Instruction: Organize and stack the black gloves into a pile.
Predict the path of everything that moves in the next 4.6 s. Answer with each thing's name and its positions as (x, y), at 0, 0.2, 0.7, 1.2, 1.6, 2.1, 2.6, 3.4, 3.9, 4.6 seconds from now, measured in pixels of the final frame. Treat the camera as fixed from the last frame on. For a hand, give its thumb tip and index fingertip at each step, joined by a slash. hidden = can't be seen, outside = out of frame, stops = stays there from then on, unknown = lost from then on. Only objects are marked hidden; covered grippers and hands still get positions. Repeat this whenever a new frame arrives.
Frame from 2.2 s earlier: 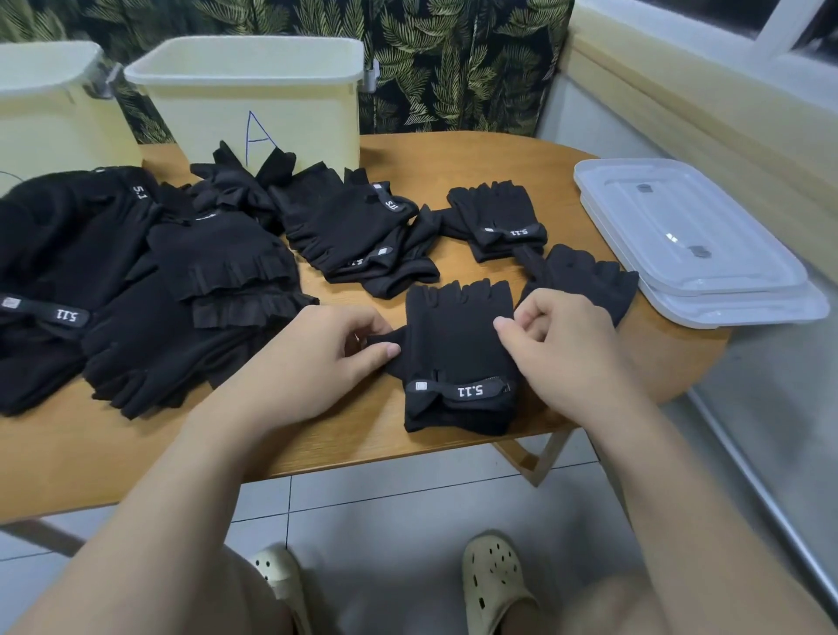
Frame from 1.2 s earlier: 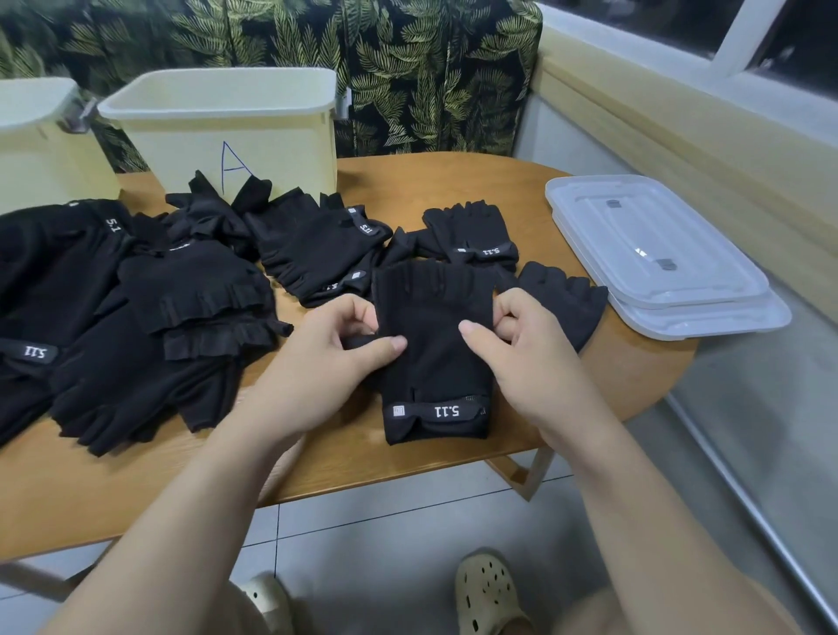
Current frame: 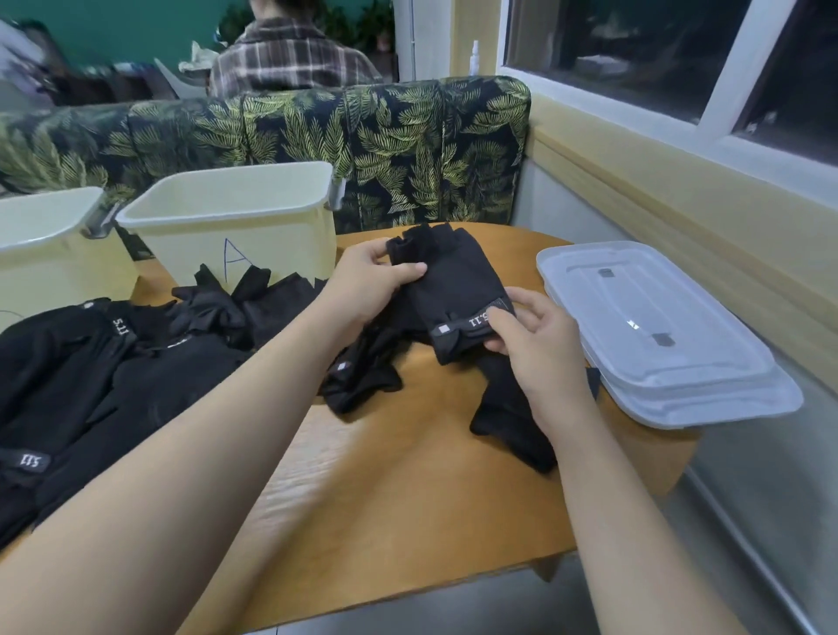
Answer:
pair of black fingerless gloves: (448, 291) (455, 284) (457, 295) (472, 307) (457, 306) stops
black fingerless glove: (187, 376) (187, 376) (187, 376) (187, 376) (187, 376) (187, 376) (187, 376) (167, 364) (187, 395) (277, 419)
left hand: (423, 272)/(426, 257) (436, 265)/(438, 252) (443, 261)/(429, 269) (474, 275)/(471, 262) (475, 318)/(473, 290) (307, 398)/(304, 338) (227, 417)/(230, 379) (92, 379)/(113, 352) (98, 382)/(118, 393) (198, 415)/(206, 361)
right hand: (489, 310)/(498, 291) (487, 307)/(494, 290) (490, 299)/(500, 288) (501, 305)/(506, 282) (489, 338)/(490, 313) (409, 323)/(412, 303) (317, 369)/(304, 337) (193, 413)/(214, 345) (192, 427)/(193, 353) (268, 422)/(248, 413)

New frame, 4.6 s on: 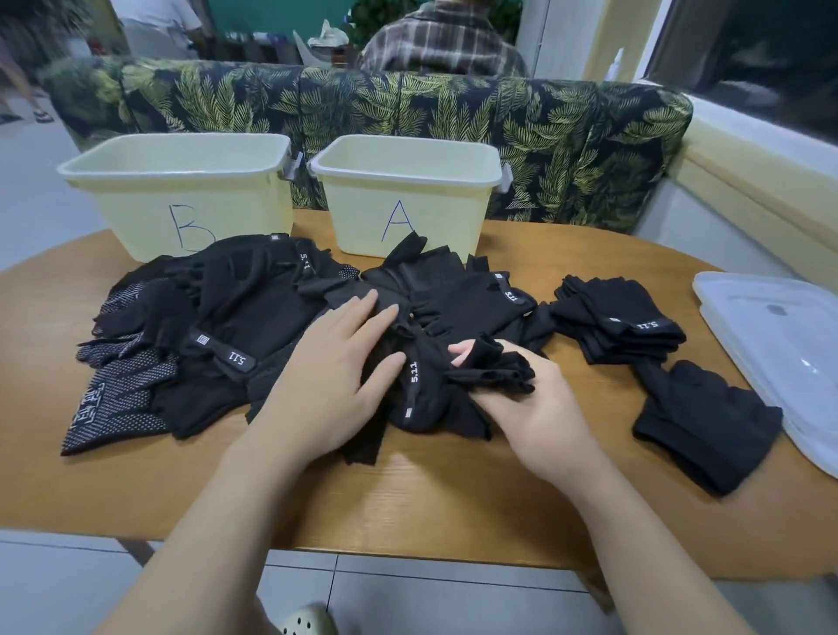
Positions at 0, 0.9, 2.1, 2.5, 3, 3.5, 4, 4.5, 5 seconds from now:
black fingerless glove: (445, 377) (532, 400) (585, 458) (584, 473) (532, 492) stops
black fingerless glove: hidden (367, 314) (367, 314) (367, 314) (367, 314) (367, 314) (369, 318) (429, 313) (448, 376)
left hand: (397, 355)/(392, 309) (521, 400)/(516, 392) (529, 425)/(526, 405) (549, 489)/(533, 432) (541, 506)/(532, 425) (369, 329)/(368, 297) (353, 284)/(367, 278) (375, 251)/(397, 269) (406, 296)/(416, 324)
right hand: (462, 377)/(452, 364) (534, 375)/(532, 353) (589, 413)/(599, 418) (580, 418)/(561, 389) (545, 461)/(540, 400) (505, 411)/(507, 348) (467, 387)/(455, 340) (442, 365)/(486, 285) (486, 355)/(468, 366)

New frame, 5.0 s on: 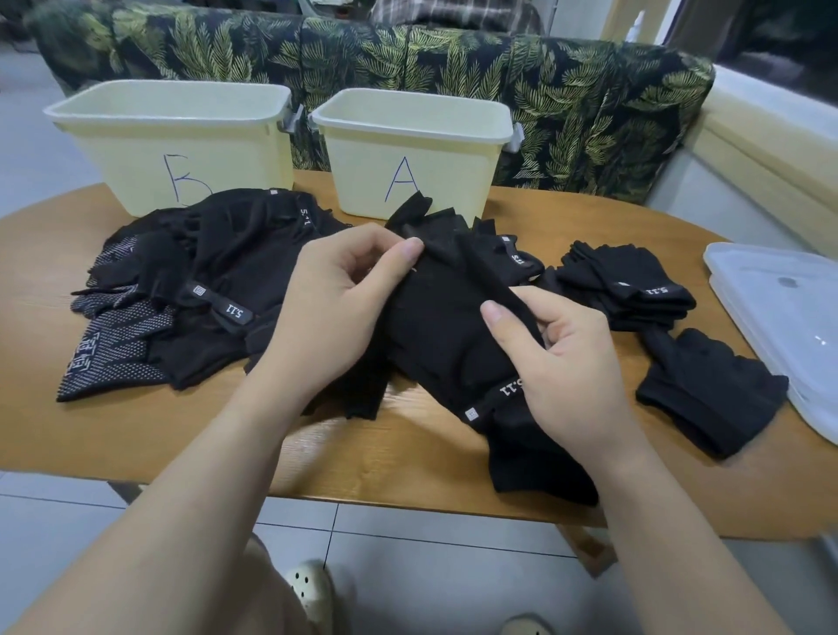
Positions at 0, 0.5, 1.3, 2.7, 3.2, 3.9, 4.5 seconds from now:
black fingerless glove: (452, 327) (502, 337) (578, 382) (543, 403) (562, 422) (556, 429) (556, 427)
left hand: (410, 242)/(420, 272) (448, 309)/(448, 313) (493, 348)/(473, 347) (473, 370)/(460, 369) (542, 428)/(550, 364) (563, 459)/(545, 360) (531, 368)/(523, 327)
right hand: (493, 306)/(473, 318) (546, 319)/(525, 291) (607, 336)/(592, 320) (578, 376)/(592, 393) (584, 376)/(588, 384) (574, 431)/(562, 377) (599, 390)/(604, 382)

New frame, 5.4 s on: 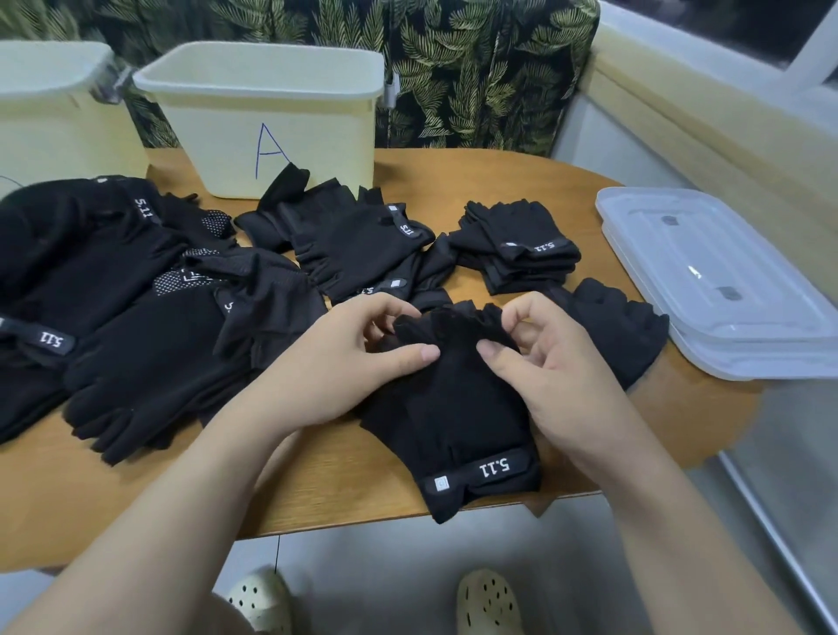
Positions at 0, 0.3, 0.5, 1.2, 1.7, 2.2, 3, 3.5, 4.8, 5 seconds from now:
black fingerless glove: (445, 412) (453, 407) (469, 405) (536, 231) (550, 181) (540, 202) hidden hidden hidden hidden
black fingerless glove: (458, 403) (463, 397) (471, 395) (504, 236) (526, 194) (524, 211) (527, 236) (522, 222) stops
left hand: (441, 351)/(423, 320) (445, 333)/(454, 321) (440, 316)/(446, 325) (487, 152)/(479, 176) (522, 136)/(508, 150) (518, 165)/(500, 184) (529, 244)/(528, 223) (534, 232)/(516, 201) (228, 320)/(232, 290) (230, 312)/(236, 275)
right hand: (478, 338)/(502, 343) (495, 333)/(514, 334) (501, 332)/(513, 316) (536, 282)/(532, 279) (567, 228)/(574, 211) (569, 229)/(577, 221) (558, 255)/(571, 243) (558, 248)/(574, 220) (277, 339)/(279, 311) (307, 303)/(293, 305)

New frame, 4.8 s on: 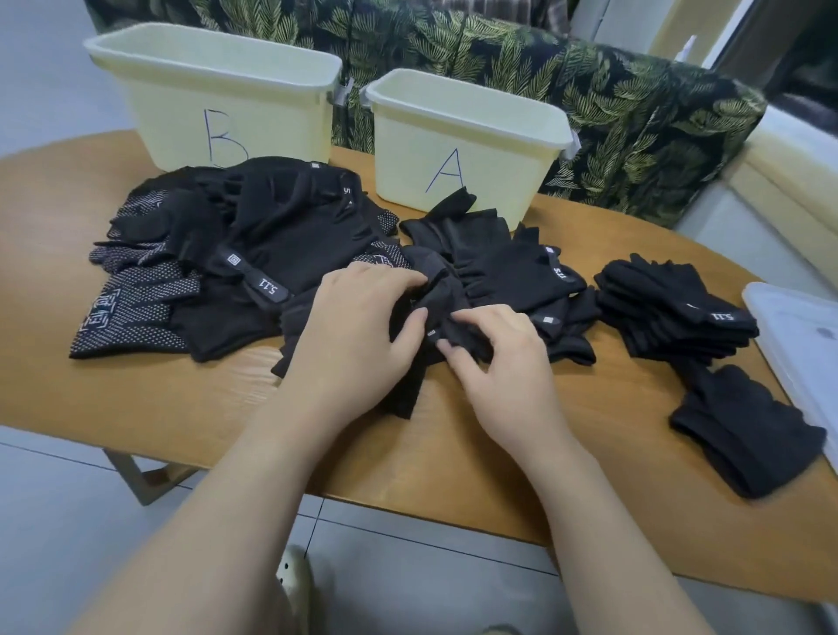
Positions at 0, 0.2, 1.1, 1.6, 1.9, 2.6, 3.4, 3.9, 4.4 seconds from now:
black fingerless glove: (439, 304) (447, 304) (582, 368) (594, 370) (558, 335) (535, 437) (575, 469) (629, 480) (611, 480)
black fingerless glove: (744, 429) (744, 429) (744, 429) (744, 429) (744, 429) (744, 429) (744, 429) (734, 422) (719, 422)
left hand: (421, 312)/(422, 286) (429, 306)/(436, 275) (530, 320)/(542, 327) (552, 323)/(543, 342) (533, 332)/(527, 335) (500, 439)/(517, 430) (564, 473)/(551, 458) (585, 494)/(580, 436) (552, 478)/(525, 444)
right hand: (445, 340)/(448, 316) (487, 316)/(475, 314) (648, 338)/(598, 317) (656, 340)/(640, 353) (633, 347)/(622, 340) (570, 408)/(558, 395) (571, 454)/(562, 432) (687, 421)/(743, 390) (690, 446)/(691, 400)

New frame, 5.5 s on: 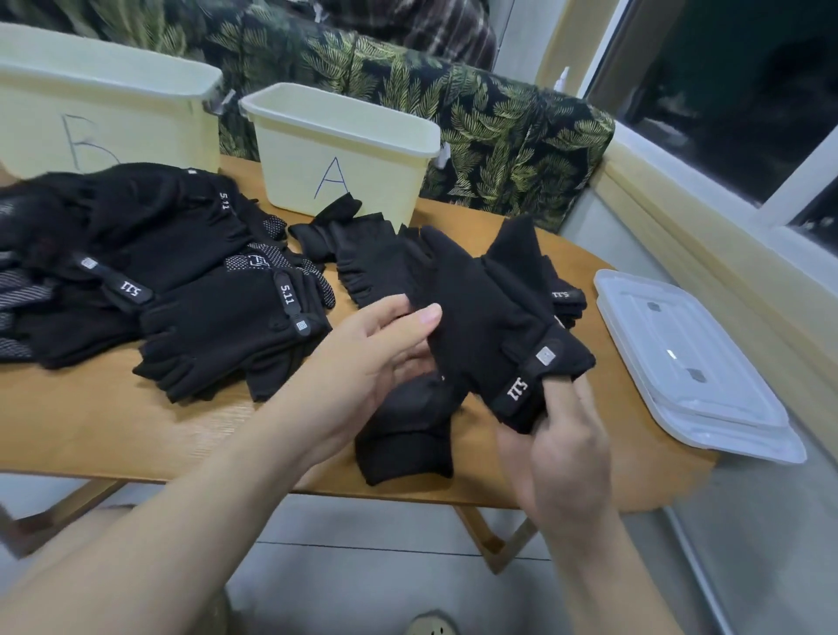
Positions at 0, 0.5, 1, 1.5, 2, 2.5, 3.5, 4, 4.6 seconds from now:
black fingerless glove: (409, 429) (409, 429) (409, 429) (409, 429) (409, 429) hidden hidden (420, 431) (423, 409)
black fingerless glove: (491, 321) (404, 384) (390, 408) (415, 396) (420, 405) (409, 410) (406, 413) (418, 428) (415, 409)
left hand: (438, 315)/(443, 309) (371, 354)/(374, 356) (384, 365)/(385, 345) (390, 343)/(387, 313) (405, 367)/(407, 330) (412, 434)/(402, 344) (389, 381)/(384, 341) (392, 402)/(378, 380) (409, 345)/(398, 322)
right hand: (478, 389)/(489, 348) (487, 359)/(423, 378) (437, 392)/(437, 425) (467, 385)/(487, 421) (482, 371)/(482, 370) (437, 422)/(418, 361) (430, 412)/(418, 367) (423, 386)/(444, 340) (433, 369)/(444, 362)

